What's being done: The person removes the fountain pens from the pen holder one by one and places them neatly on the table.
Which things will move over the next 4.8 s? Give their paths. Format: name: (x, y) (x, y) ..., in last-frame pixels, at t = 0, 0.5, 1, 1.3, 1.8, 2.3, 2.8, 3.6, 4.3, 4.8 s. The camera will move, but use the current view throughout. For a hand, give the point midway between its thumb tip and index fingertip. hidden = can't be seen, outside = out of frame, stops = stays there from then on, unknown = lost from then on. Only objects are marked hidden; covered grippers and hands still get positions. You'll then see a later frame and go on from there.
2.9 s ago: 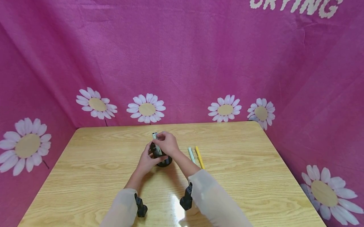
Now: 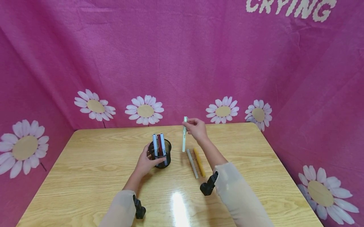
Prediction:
pale green fountain pen: (184, 134) (194, 139) (200, 145) (205, 149) (209, 155) (208, 157) (209, 158) (207, 160) stops
right hand: (186, 122) (195, 126) (200, 131) (203, 136) (207, 142) (207, 144) (206, 145) (203, 147) stops

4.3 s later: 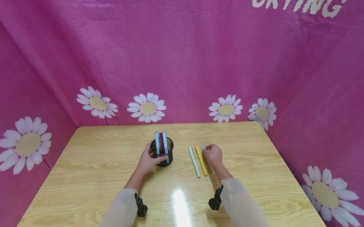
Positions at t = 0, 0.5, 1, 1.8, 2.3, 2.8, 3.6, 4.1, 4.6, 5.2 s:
right hand: (206, 148) (206, 147) (206, 147) (205, 142) (194, 136) (186, 133) (172, 132) (171, 132) (168, 132) (167, 133)

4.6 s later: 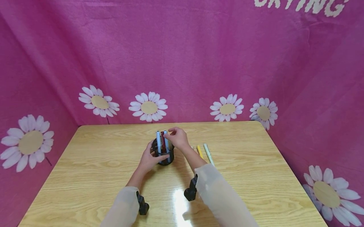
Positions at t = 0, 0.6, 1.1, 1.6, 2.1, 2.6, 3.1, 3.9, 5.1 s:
light blue fountain pen: (167, 147) (167, 147) (167, 147) (167, 144) (167, 141) (168, 140) (168, 136) (175, 130) (187, 132)
right hand: (169, 131) (169, 132) (169, 132) (169, 129) (169, 127) (171, 126) (172, 123) (179, 116) (190, 116)

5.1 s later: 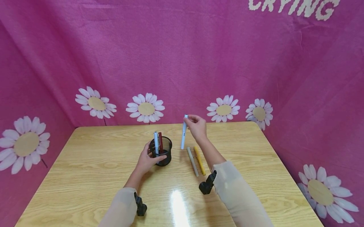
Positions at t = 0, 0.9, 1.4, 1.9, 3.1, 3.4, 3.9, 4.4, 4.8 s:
light blue fountain pen: (184, 132) (195, 137) (200, 138) (204, 139) (215, 146) (216, 149) (217, 154) (217, 157) (216, 157)
right hand: (187, 117) (197, 121) (201, 123) (206, 123) (215, 130) (215, 133) (216, 138) (215, 141) (213, 141)

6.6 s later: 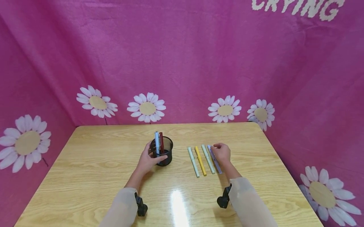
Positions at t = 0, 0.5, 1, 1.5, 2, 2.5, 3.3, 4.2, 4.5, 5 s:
right hand: (214, 145) (210, 140) (200, 136) (190, 134) (180, 133) (172, 133) (163, 134) (161, 134) stops

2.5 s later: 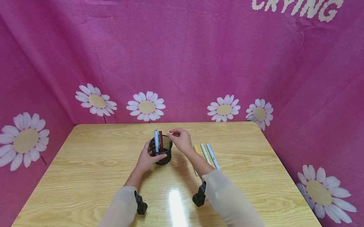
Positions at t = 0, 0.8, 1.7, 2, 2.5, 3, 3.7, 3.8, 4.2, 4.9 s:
right hand: (171, 132) (163, 132) (161, 132) (159, 132) (158, 133) (156, 137) (155, 140) (155, 141) (156, 138) (161, 130)

